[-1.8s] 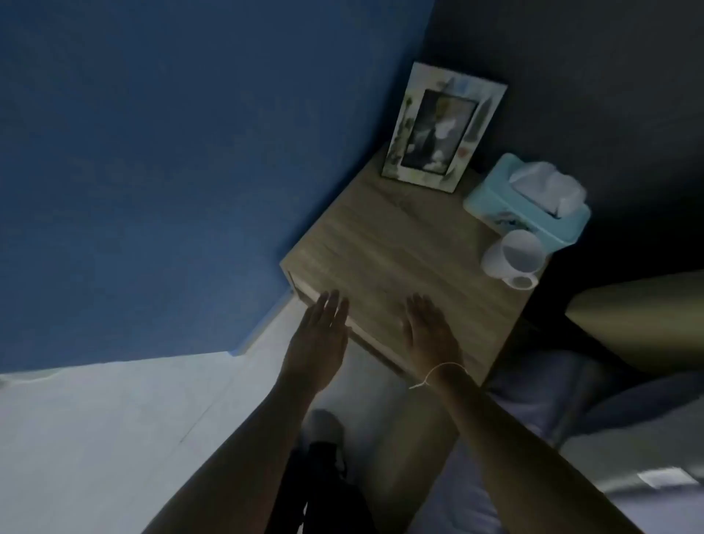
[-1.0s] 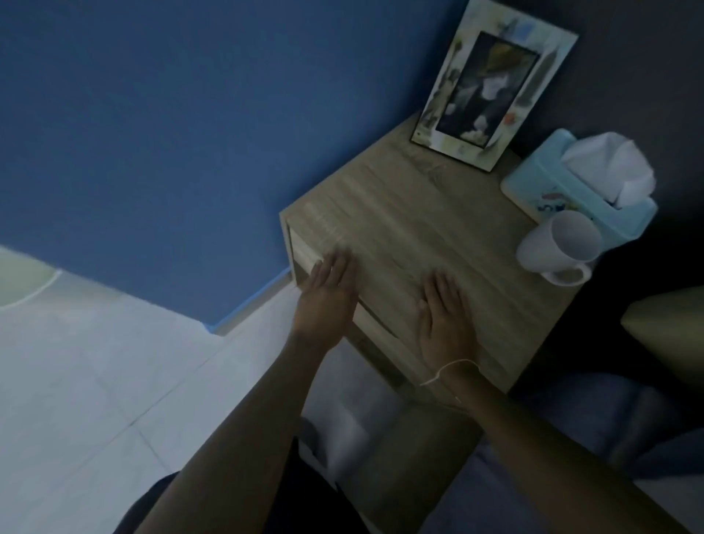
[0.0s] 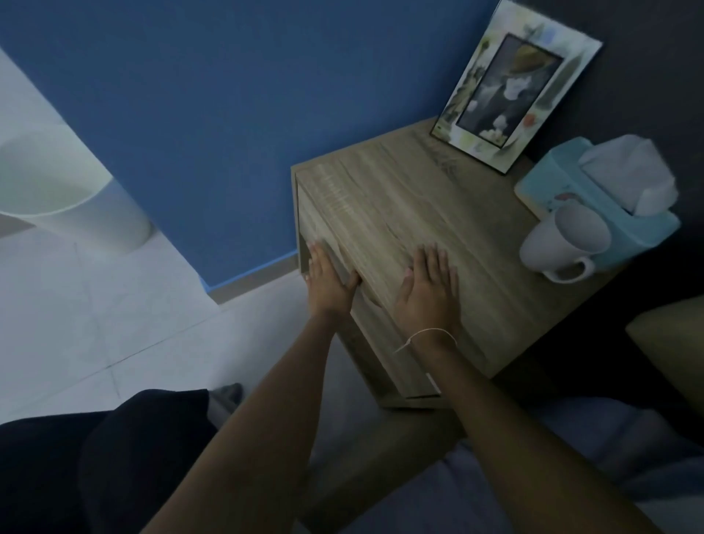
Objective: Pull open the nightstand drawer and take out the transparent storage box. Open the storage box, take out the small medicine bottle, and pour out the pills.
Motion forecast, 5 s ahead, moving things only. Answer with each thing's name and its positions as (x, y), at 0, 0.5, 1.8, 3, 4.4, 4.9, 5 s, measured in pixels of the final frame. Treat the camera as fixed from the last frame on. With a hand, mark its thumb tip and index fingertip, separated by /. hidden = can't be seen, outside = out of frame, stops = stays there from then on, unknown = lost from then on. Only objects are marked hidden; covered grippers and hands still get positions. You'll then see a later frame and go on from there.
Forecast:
wooden nightstand drawer: (364, 306) (340, 319) (314, 324) stops
clear storage box with blue handle: hidden (348, 294) (348, 294) (305, 316) (420, 193) (417, 155) (417, 155)
left hand: (359, 269)/(317, 240) (314, 288)/(284, 248) (225, 310)/(214, 266) (301, 265)/(277, 247) (379, 168)/(345, 136) (373, 185)/(374, 147) (372, 178)/(373, 140)
right hand: (414, 271)/(424, 247) (413, 273)/(423, 250) (392, 280)/(401, 251) (294, 356)/(363, 330) (464, 196)/(481, 194) (421, 208)/(460, 173) (419, 202)/(458, 167)

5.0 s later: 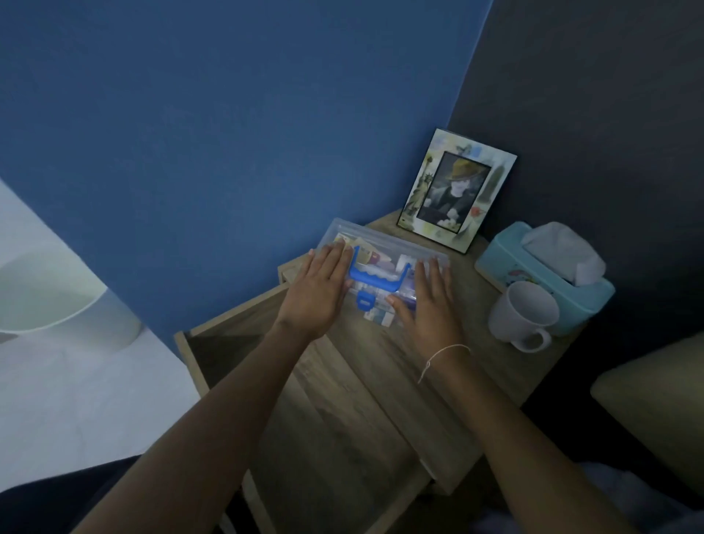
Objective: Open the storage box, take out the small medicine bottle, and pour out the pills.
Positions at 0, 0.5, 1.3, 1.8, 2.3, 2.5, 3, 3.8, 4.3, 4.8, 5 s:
clear storage box with blue handle: (382, 273) (382, 273) (370, 261) (370, 261) (371, 261) (372, 262) (381, 260) stops
left hand: (348, 278)/(345, 246) (345, 262)/(340, 226) (362, 275)/(361, 293) (354, 301)/(354, 300) (326, 286)/(311, 251) (323, 288)/(319, 248) (331, 247)/(323, 194) (341, 257)/(329, 227) (342, 257)/(331, 229) (384, 256)/(386, 246) (383, 260)/(384, 255)
right hand: (390, 294)/(420, 260) (385, 279)/(416, 243) (388, 291)/(417, 249) (387, 293)/(416, 249) (398, 286)/(434, 258) (412, 282)/(438, 258) (444, 238)/(466, 211) (410, 238)/(446, 227) (409, 272)/(436, 248) (410, 343)/(447, 320) (407, 343)/(442, 320)

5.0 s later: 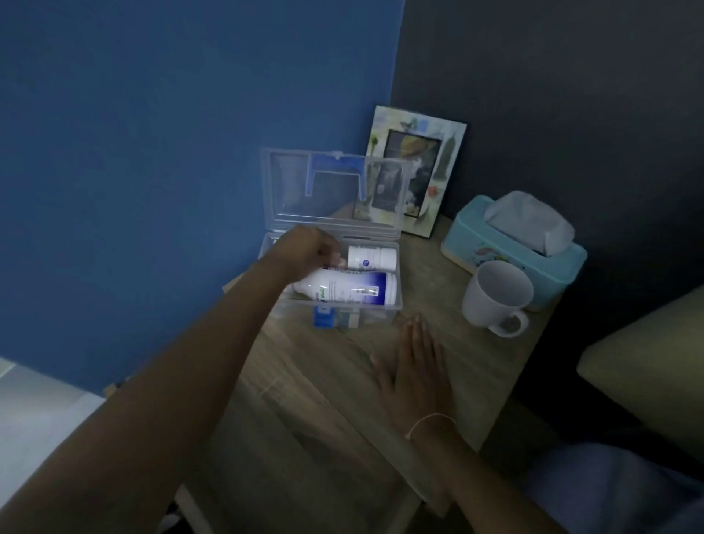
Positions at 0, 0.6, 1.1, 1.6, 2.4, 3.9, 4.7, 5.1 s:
small clear medicine bottle: hidden hidden (329, 252) (346, 355) (362, 400) (401, 394) (415, 411) (414, 409)
pink bottle cap: hidden hidden (333, 246) (351, 347) (364, 387) (373, 359) (378, 399) (387, 400)
left hand: (337, 263)/(339, 256) (346, 265)/(343, 256) (338, 252)/(341, 247) (366, 357)/(359, 335) (380, 408)/(361, 357) (386, 365)/(370, 355) (385, 407)/(379, 380) (393, 410)/(387, 381)
right hand: (376, 351)/(412, 317) (375, 351)/(412, 319) (375, 353)/(412, 320) (392, 359)/(387, 356) (374, 376)/(350, 381) (405, 400)/(399, 366) (403, 413)/(411, 396) (403, 418)/(415, 392)

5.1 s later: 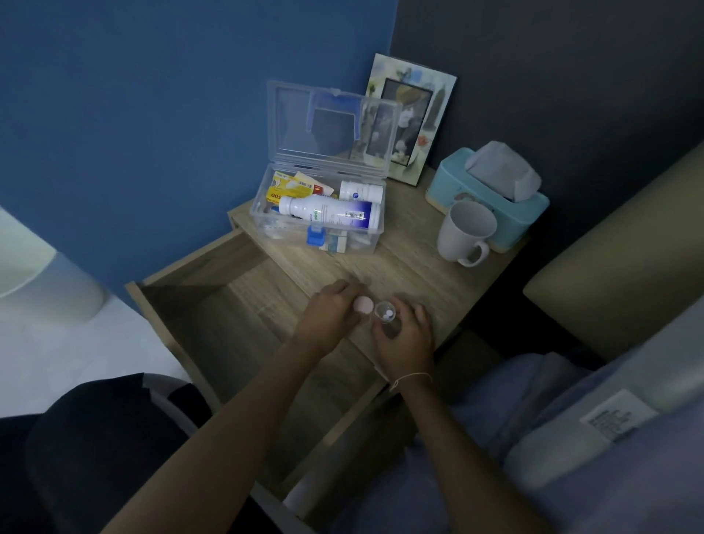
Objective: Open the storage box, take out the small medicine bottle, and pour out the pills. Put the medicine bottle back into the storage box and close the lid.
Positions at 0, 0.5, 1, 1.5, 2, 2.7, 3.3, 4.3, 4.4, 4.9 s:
white mug: (466, 231) (466, 231) (466, 231) (466, 231) (467, 229) (440, 243) (422, 266) stops
left hand: (367, 311)/(365, 291) (350, 321)/(365, 292) (351, 321)/(367, 287) (362, 296)/(364, 257) (362, 252)/(356, 208) (356, 261)/(355, 211) (356, 261)/(356, 212) (292, 236)/(283, 192) (286, 215)/(274, 173) (285, 106)/(263, 71)
right hand: (375, 320)/(388, 302) (378, 318)/(390, 304) (381, 316)/(398, 297) (386, 295)/(424, 274) (448, 247)/(493, 236) (436, 261)/(442, 261) (419, 288)/(432, 278) (357, 218)/(380, 189) (360, 190)/(384, 162) (363, 112)/(401, 90)

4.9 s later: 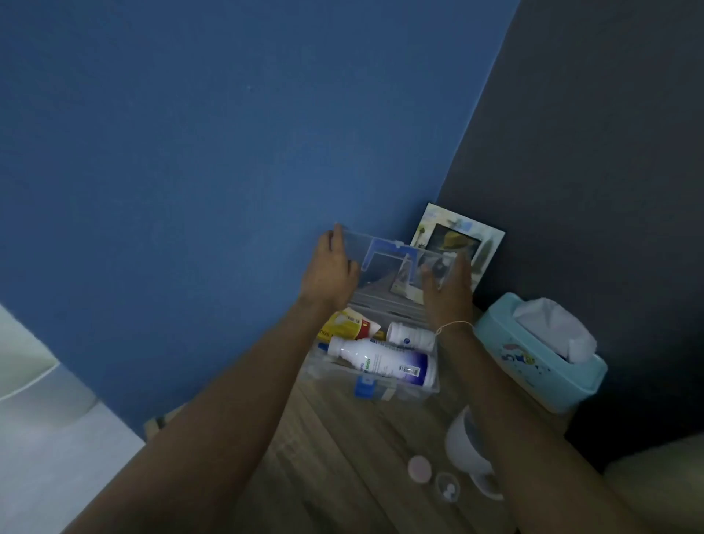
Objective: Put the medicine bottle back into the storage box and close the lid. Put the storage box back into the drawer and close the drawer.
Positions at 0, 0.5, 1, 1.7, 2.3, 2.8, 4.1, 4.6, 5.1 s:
clear storage box with blue handle: (376, 336) (380, 343) (374, 351) (374, 353) (372, 349) (374, 349) (374, 349) (372, 347) (312, 397)
left hand: (351, 256)/(334, 222) (336, 297)/(320, 267) (338, 379)/(313, 332) (343, 387)/(327, 332) (353, 397)/(348, 342) (361, 375)/(347, 343) (332, 333)/(306, 299) (325, 326)/(314, 308) (237, 374)/(231, 348)
right hand: (423, 265)/(460, 248) (434, 307)/(445, 287) (402, 372)/(423, 336) (404, 372)/(421, 338) (417, 396)/(426, 342) (426, 390)/(424, 337) (426, 330)/(443, 316) (423, 332)/(435, 326) (376, 384)/(382, 365)

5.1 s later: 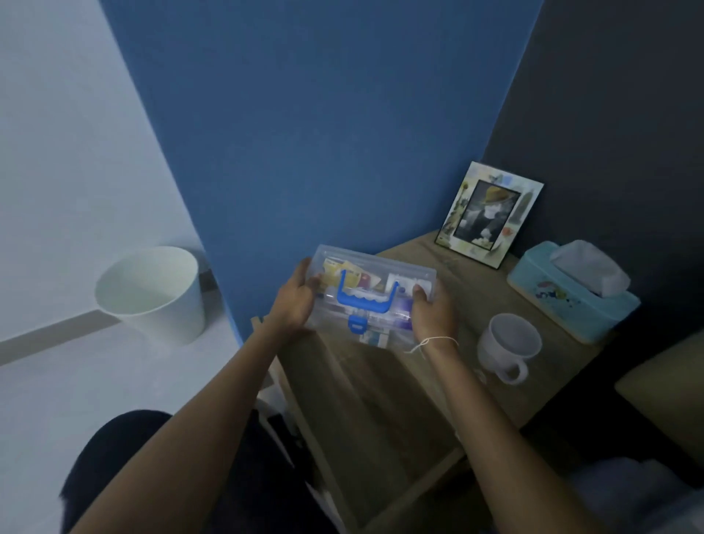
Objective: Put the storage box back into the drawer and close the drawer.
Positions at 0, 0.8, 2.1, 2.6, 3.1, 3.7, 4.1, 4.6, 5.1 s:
wooden nightstand drawer: (357, 413) (357, 413) (357, 413) (357, 413) (357, 413) (357, 413) (351, 404) (367, 397) (381, 384)
clear storage box with blue handle: (368, 298) (336, 361) (350, 379) (350, 379) (350, 379) (350, 379) (350, 379) (350, 379) hidden
left hand: (318, 271)/(312, 258) (291, 321)/(299, 303) (336, 376)/(330, 342) (332, 371)/(330, 339) (325, 362)/(322, 327) (294, 355)/(271, 334) (289, 352)/(267, 335) (317, 345)/(302, 316) (360, 324)/(339, 303)
right hand: (417, 287)/(423, 279) (352, 389)/(381, 371) (353, 406)/(375, 378) (352, 409)/(375, 381) (350, 411)/(362, 382) (380, 314)/(385, 294) stops

